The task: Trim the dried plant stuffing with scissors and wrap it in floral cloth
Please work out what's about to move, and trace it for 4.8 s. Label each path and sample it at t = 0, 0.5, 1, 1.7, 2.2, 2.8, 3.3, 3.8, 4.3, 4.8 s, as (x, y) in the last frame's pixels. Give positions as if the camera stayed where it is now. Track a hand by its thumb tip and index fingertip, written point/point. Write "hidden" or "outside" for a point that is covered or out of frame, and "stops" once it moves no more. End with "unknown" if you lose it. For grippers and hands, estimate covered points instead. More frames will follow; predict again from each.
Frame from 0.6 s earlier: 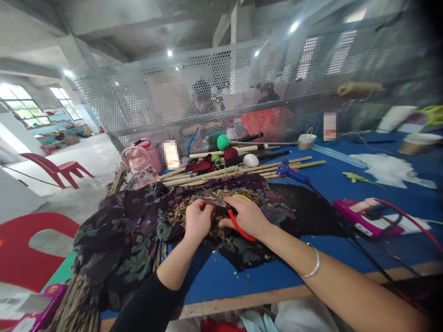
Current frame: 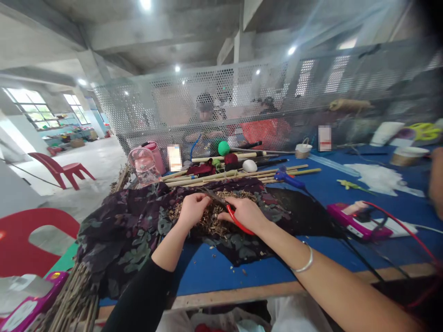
red-handled scissors: (228, 207) (237, 199) (238, 201) (228, 207) (228, 206) (228, 206) (229, 208) (231, 207) stops
left hand: (211, 198)/(212, 203) (203, 202)/(207, 198) (215, 210)/(219, 209) (210, 194)/(209, 195) (214, 195)/(214, 196) (216, 196)/(215, 198) (215, 197)/(215, 203) (196, 199)/(196, 201) (201, 210)/(206, 202) (200, 200)/(203, 201)
right hand: (219, 214)/(225, 206) (227, 202)/(230, 194) (226, 203)/(230, 194) (219, 214)/(223, 198) (218, 214)/(222, 199) (217, 218)/(222, 198) (219, 216)/(222, 201) (221, 213)/(225, 199) stops

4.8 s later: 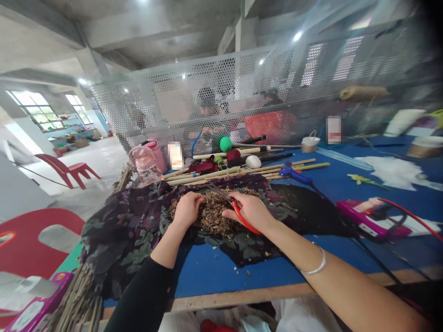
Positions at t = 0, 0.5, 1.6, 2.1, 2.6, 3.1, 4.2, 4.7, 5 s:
red-handled scissors: (235, 205) (230, 205) (230, 208) (229, 209) (229, 208) (228, 208) (228, 211) (238, 204) (241, 200)
left hand: (201, 199)/(205, 200) (206, 191)/(207, 192) (214, 196)/(211, 198) (212, 198)/(211, 199) (213, 198)/(210, 196) (213, 196)/(204, 195) (212, 198)/(206, 198) (206, 206)/(205, 204) (216, 232)/(217, 222)
right hand: (224, 211)/(227, 197) (223, 213)/(226, 199) (218, 220)/(225, 205) (220, 215)/(227, 211) (218, 223)/(224, 202) (218, 225)/(225, 204) (219, 219)/(227, 211) (228, 212)/(232, 201) (229, 206)/(233, 195)

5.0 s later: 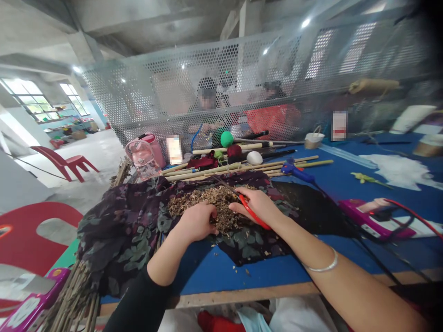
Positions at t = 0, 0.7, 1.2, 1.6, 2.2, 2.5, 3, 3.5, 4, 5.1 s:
red-handled scissors: (242, 198) (237, 202) (231, 205) (233, 206) (234, 204) (232, 206) (232, 207) (240, 200) (236, 203) (232, 207)
left hand: (215, 230)/(216, 220) (208, 192)/(210, 196) (211, 194)/(206, 189) (218, 195)/(208, 195) (209, 191)/(207, 191) (215, 196)/(210, 192) (211, 196)/(206, 192) (226, 223)/(225, 209) (208, 190)/(207, 192) (210, 192)/(208, 193)
right hand: (230, 204)/(234, 192) (226, 209)/(231, 198) (221, 218)/(226, 198) (222, 212)/(230, 208) (222, 213)/(229, 201) (221, 215)/(227, 202) (222, 213)/(232, 211) (227, 203)/(234, 201) (225, 210)/(231, 199) (222, 214)/(235, 209)

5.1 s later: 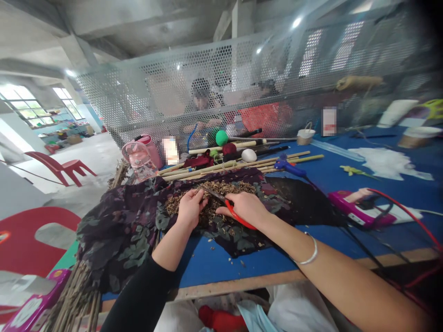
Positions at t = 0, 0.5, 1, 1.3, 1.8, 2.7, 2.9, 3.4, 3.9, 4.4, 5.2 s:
left hand: (205, 189)/(204, 191) (212, 192)/(212, 192) (202, 191)/(201, 189) (200, 190)/(200, 187) (198, 188)/(196, 186) (202, 191)/(203, 189) (207, 193)/(206, 192) (206, 193)/(207, 193) (197, 192)/(199, 186) (186, 188)/(186, 183) (186, 201)/(179, 196)
right hand: (218, 209)/(230, 205) (216, 211)/(227, 202) (218, 208)/(227, 201) (219, 212)/(226, 202) (220, 208)/(225, 196) (217, 213)/(224, 199) (216, 213)/(222, 196) (216, 211)/(228, 207) (219, 206)/(228, 203) (221, 205)/(227, 199) (221, 204)/(227, 199)

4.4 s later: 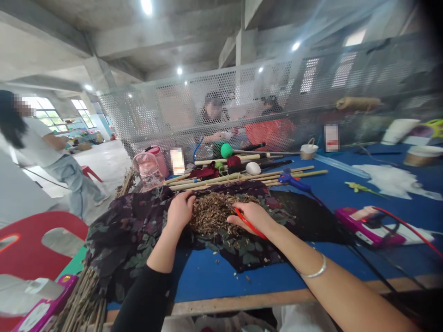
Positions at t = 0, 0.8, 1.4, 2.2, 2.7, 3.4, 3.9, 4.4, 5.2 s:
left hand: (193, 200)/(192, 194) (192, 212)/(184, 207) (188, 203)/(192, 202) (208, 194)/(208, 199) (223, 205)/(221, 208) (221, 205)/(221, 208) (220, 205)/(219, 206) (220, 205)/(221, 207) (214, 210)/(215, 215)
right hand: (227, 218)/(232, 212) (226, 217)/(232, 212) (227, 217)/(232, 213) (226, 216)/(229, 203) (222, 226)/(226, 205) (221, 224)/(227, 209) (222, 226)/(225, 208) (222, 224)/(225, 211) (222, 225)/(227, 214)

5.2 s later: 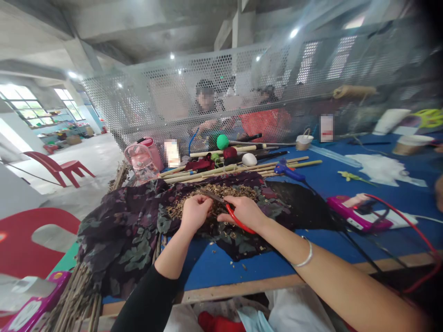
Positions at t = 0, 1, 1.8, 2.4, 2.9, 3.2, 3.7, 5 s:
red-handled scissors: (227, 206) (234, 202) (232, 198) (237, 193) (236, 193) (230, 202) (229, 205) (228, 205)
left hand: (210, 201)/(211, 206) (186, 188)/(190, 190) (217, 194)/(215, 191) (224, 200)/(224, 195) (223, 202)/(227, 203) (215, 194)/(218, 197) (216, 198)/(220, 201) (212, 198)/(217, 203)
right hand: (218, 216)/(223, 204) (224, 208)/(226, 197) (222, 205)/(224, 193) (227, 200)/(226, 187) (227, 201)/(227, 187) (218, 214)/(221, 192) (215, 219)/(219, 196) (217, 218)/(221, 198)

